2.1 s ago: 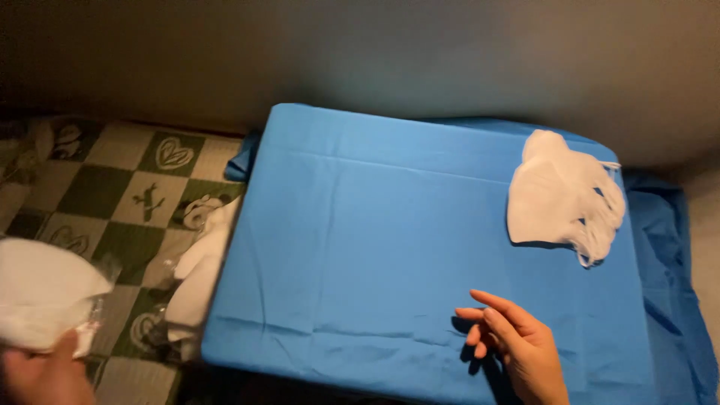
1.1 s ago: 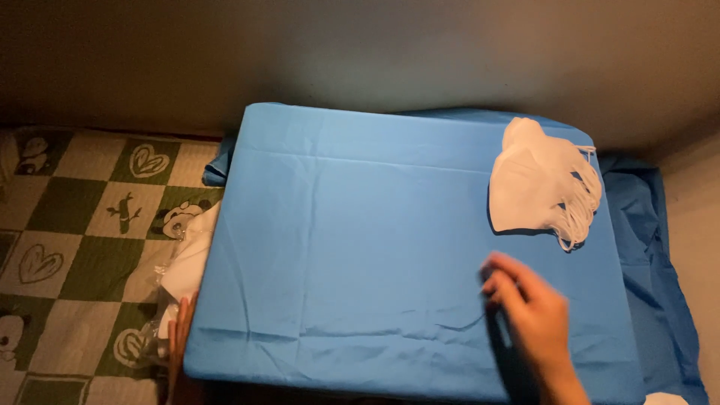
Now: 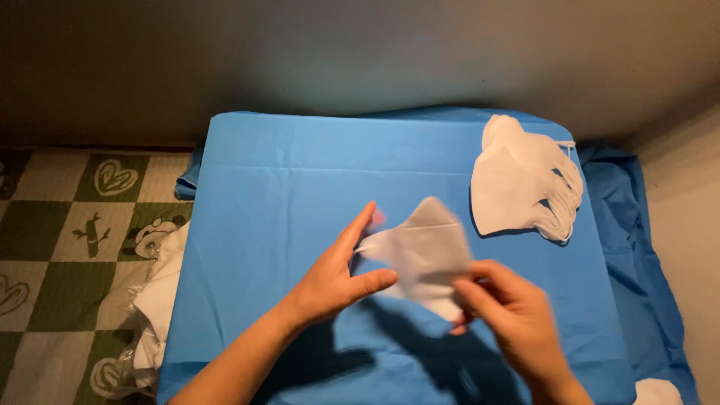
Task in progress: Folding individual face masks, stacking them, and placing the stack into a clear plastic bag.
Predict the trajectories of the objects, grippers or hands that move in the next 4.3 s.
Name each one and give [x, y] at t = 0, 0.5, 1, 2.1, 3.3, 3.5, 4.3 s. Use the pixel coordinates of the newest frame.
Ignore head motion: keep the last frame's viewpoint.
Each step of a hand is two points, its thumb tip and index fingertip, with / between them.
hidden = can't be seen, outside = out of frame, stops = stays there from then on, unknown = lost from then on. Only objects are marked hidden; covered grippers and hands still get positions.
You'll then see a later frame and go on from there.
white folded face mask: [423, 256] [402, 255] [404, 255] [404, 255] hidden hidden hidden
white folded face mask: [505, 194] [505, 194] [505, 194] [466, 224] [402, 254] stops
left hand: [392, 276]/[369, 208] [349, 245]/[354, 239] [349, 248]/[353, 241] [356, 252]/[345, 196] [346, 250]/[355, 241] [345, 250]/[355, 241] [360, 250]/[354, 231]
right hand: [459, 285]/[452, 283] [434, 279]/[428, 253] [464, 212]/[499, 182] [511, 257]/[503, 244] [438, 274]/[428, 249] [437, 274]/[428, 249] [469, 212]/[500, 182]

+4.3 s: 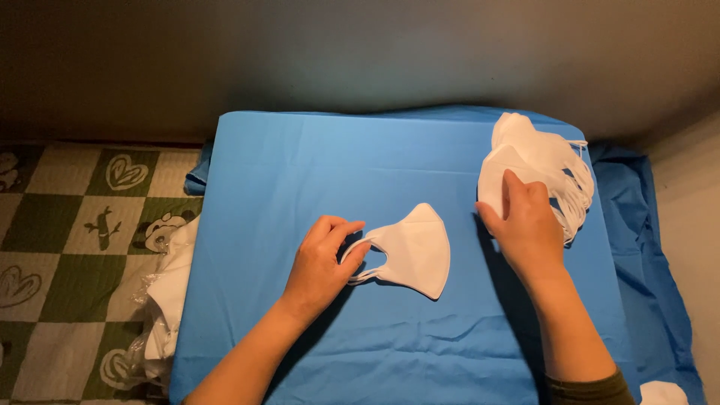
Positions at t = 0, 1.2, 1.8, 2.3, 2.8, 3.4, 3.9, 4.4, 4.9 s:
white folded face mask: [506, 180] [541, 179] [413, 244] [411, 246] [412, 250] [407, 252] [407, 252] [407, 252] hidden
white folded face mask: hidden [512, 191] [512, 191] [512, 191] [512, 191] [512, 191] [506, 184] [457, 232] [412, 252]
left hand: [367, 245]/[362, 227] [353, 237]/[357, 218] [362, 245]/[368, 223] [358, 245]/[363, 227] [356, 249]/[361, 236] [367, 252]/[361, 229] [365, 247]/[357, 226] [361, 259]/[358, 201] [357, 250]/[365, 231]
right hand: [478, 208]/[509, 179] [577, 199]/[560, 186] [448, 263]/[454, 225] [447, 259]/[443, 233] [443, 265]/[439, 239] [478, 221]/[506, 193] [491, 197]/[508, 188] [501, 281]/[528, 210] [448, 269]/[445, 242]

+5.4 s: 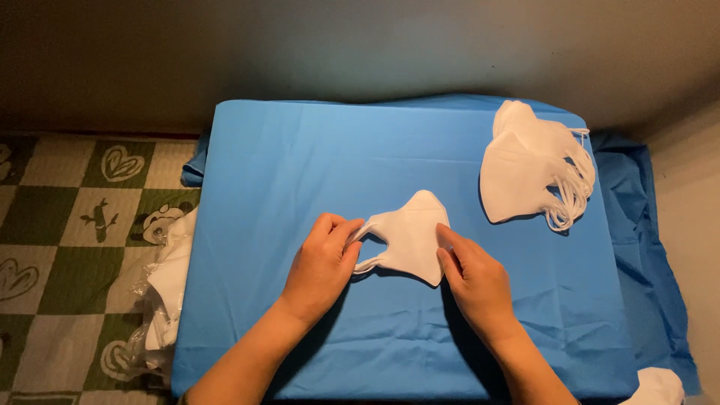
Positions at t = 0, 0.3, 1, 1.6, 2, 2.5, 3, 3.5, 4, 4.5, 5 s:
white folded face mask: [515, 178] [515, 178] [515, 178] [543, 169] [417, 238] [413, 237] [410, 236] [415, 237] [415, 237] hidden hidden
white folded face mask: hidden hidden hidden [513, 177] [513, 177] [513, 177] [513, 177] [513, 177] [510, 173] [427, 231] [413, 236]
left hand: [355, 243]/[358, 225] [350, 239]/[358, 228] [361, 237]/[357, 220] [363, 232]/[361, 205] [374, 246]/[386, 220] [356, 234]/[362, 215] [356, 246]/[360, 226] [363, 241]/[358, 219] [362, 238]/[355, 216] [373, 264]/[363, 192] [362, 235]/[365, 214]
right hand: [442, 250]/[439, 225] [442, 250]/[439, 229] [477, 187]/[507, 162] [578, 188]/[567, 175] [458, 255]/[459, 213] [453, 244]/[450, 220] [446, 248]/[438, 228] [473, 189]/[518, 151] [496, 180]/[510, 176] [475, 251]/[476, 215] [451, 242]/[451, 218]

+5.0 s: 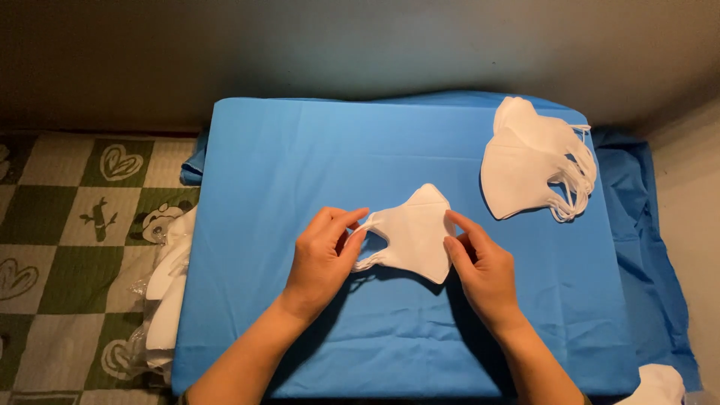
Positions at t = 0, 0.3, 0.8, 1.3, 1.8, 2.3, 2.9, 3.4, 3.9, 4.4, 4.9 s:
white folded face mask: [515, 174] [515, 174] [515, 174] [515, 174] [516, 167] [444, 213] [410, 235] stops
left hand: [362, 232]/[365, 211] [358, 234]/[362, 213] [352, 238]/[365, 222] [369, 237]/[358, 206] [365, 235]/[358, 208] [355, 253]/[369, 194] [357, 234]/[363, 212] [357, 237]/[364, 218] [366, 236]/[359, 206] [364, 235]/[357, 207] [358, 229]/[353, 195]
right hand: [452, 239]/[451, 215] [448, 240]/[444, 217] [444, 243]/[440, 223] [472, 189]/[515, 154] [515, 177]/[515, 160] [501, 249]/[510, 188] [447, 246]/[445, 218] [445, 249]/[440, 221] [472, 201]/[507, 171] [484, 189]/[509, 167] [560, 202]/[555, 157]

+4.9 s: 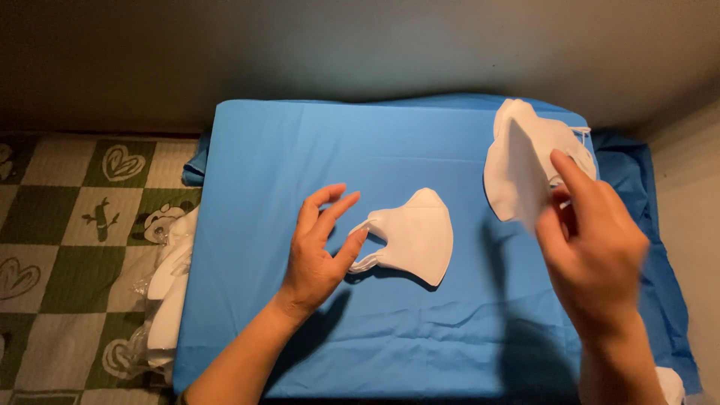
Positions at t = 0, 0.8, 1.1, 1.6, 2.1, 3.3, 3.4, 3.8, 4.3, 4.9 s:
white folded face mask: [526, 174] [413, 233] [413, 236] [418, 236] [418, 236] hidden hidden hidden hidden hidden
white folded face mask: hidden [519, 174] [519, 174] [519, 174] [519, 174] [420, 236] stops
left hand: [360, 231]/[355, 197] [360, 229]/[362, 208] [361, 235]/[360, 211] [365, 236]/[364, 214] [364, 234]/[361, 212] [360, 235]/[364, 213] [359, 234]/[363, 213] [359, 238]/[361, 219] [368, 236]/[356, 209] [365, 238]/[357, 212]
right hand: [561, 204]/[556, 160] [455, 245]/[450, 218] [454, 247]/[447, 221] [465, 236]/[465, 212] [484, 184]/[521, 160] [454, 247]/[461, 214] [450, 247]/[456, 215] [445, 248]/[442, 225] [480, 188]/[512, 165] [507, 187]/[502, 149]

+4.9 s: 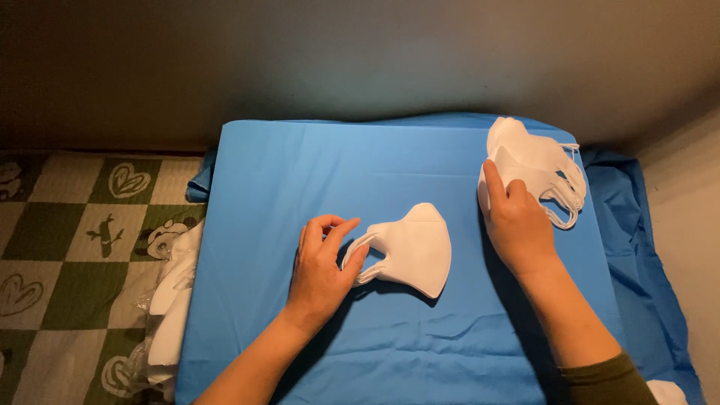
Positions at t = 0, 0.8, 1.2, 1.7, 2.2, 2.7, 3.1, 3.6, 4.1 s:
white folded face mask: [506, 180] [417, 239] [409, 243] [408, 245] [412, 245] [412, 245] [412, 245] hidden hidden
white folded face mask: hidden [506, 186] [506, 186] [506, 186] [506, 186] [508, 176] [523, 194] [416, 243] [409, 245]
left hand: [364, 248]/[356, 223] [372, 267]/[360, 207] [357, 244]/[358, 218] [355, 248]/[358, 226] [363, 246]/[356, 222] [362, 245]/[355, 223] [358, 244]/[360, 219] [362, 254]/[360, 219] [356, 243]/[358, 223]
right hand: [499, 198]/[492, 163] [454, 271]/[451, 230] [445, 254]/[446, 227] [442, 252]/[437, 231] [471, 207]/[496, 182] [489, 189]/[508, 167] [550, 207]/[561, 158] [460, 244]/[464, 212] [449, 247]/[442, 225]

